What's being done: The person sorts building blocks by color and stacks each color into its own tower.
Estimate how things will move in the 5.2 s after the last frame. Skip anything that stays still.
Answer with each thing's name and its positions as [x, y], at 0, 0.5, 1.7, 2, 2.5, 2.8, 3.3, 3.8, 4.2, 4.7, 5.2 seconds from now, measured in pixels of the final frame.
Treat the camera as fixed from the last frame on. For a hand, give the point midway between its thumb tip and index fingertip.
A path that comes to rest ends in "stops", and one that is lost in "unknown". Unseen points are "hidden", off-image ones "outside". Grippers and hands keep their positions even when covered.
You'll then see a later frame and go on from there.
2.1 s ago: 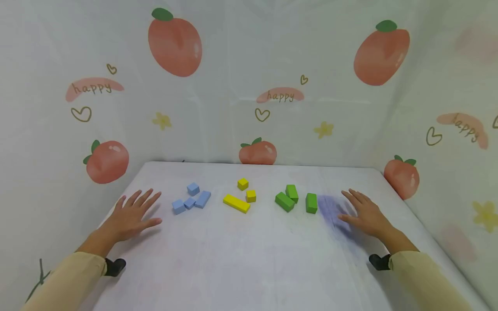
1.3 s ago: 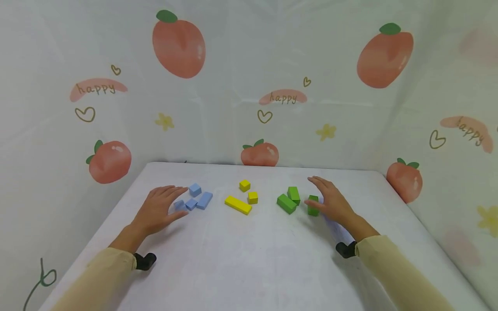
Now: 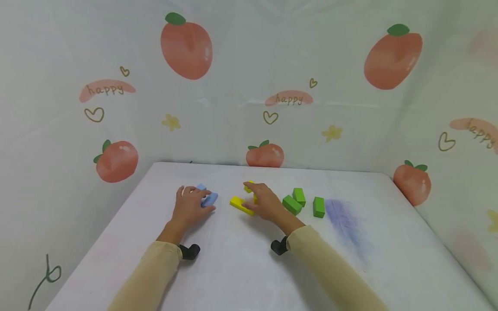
long blue block: [210, 200] [210, 200] [211, 210] [208, 213] [205, 217] [204, 219] stops
left hand: [209, 201] [207, 203] [203, 213] [200, 216] [197, 221] [196, 222] [193, 222] stops
right hand: [241, 195] [230, 197] [216, 209] [214, 212] [210, 217] [208, 219] [207, 221] stops

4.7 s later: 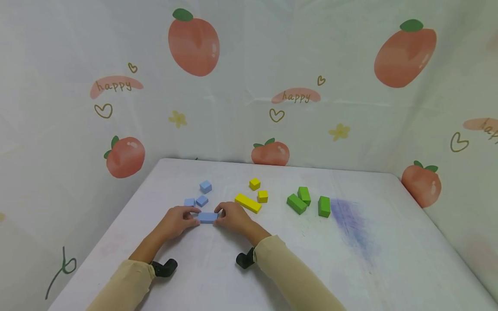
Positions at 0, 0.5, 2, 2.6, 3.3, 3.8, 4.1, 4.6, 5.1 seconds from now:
blue cube: [190, 203] [190, 203] [189, 205] [192, 206] [198, 211] [200, 212] [201, 212] [204, 213] [208, 213]
left hand: [196, 219] [196, 219] [182, 205] [186, 206] [193, 211] [195, 213] [196, 213] [198, 213] [202, 213]

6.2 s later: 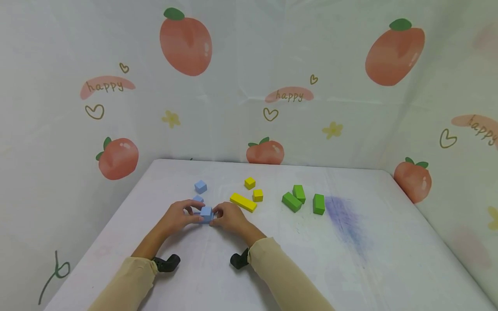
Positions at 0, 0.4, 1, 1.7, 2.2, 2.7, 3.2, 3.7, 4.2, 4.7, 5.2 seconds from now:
blue cube: [201, 187] [201, 187] [201, 187] [201, 186] [199, 186] [194, 189] [193, 203] [194, 212] stops
left hand: [201, 213] [196, 203] [195, 187] [196, 187] [193, 185] [188, 189] [187, 203] [189, 212] stops

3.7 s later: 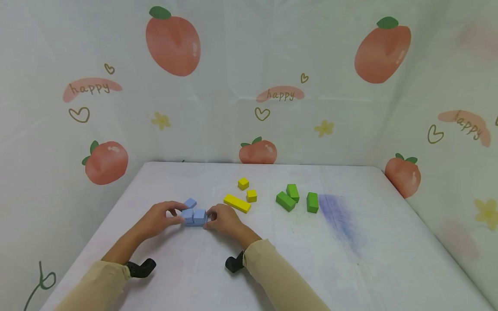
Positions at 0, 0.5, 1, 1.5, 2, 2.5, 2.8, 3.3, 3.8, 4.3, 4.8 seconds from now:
left hand: [182, 216] [183, 217] [184, 216] [185, 216] [185, 216] [186, 215] [186, 215] [186, 214] [182, 199] stops

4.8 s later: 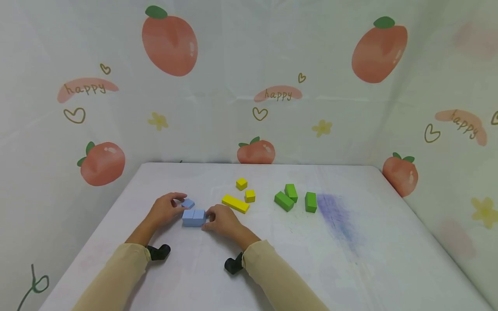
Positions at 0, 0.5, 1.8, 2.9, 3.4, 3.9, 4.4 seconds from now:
left hand: [182, 203] [182, 205] [185, 211] [185, 213] [187, 210] [197, 203] [219, 197]

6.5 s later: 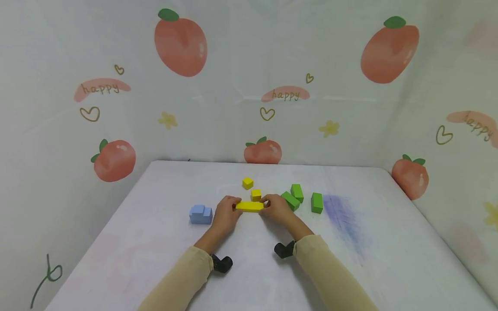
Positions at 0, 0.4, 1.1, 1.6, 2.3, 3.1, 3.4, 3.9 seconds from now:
yellow cube: [256, 195] [256, 195] [256, 195] [256, 195] [255, 196] [254, 201] [251, 204] [247, 207]
right hand: [257, 209] [259, 213] [259, 215] [258, 199] [255, 195] [254, 201] [251, 204] [247, 208]

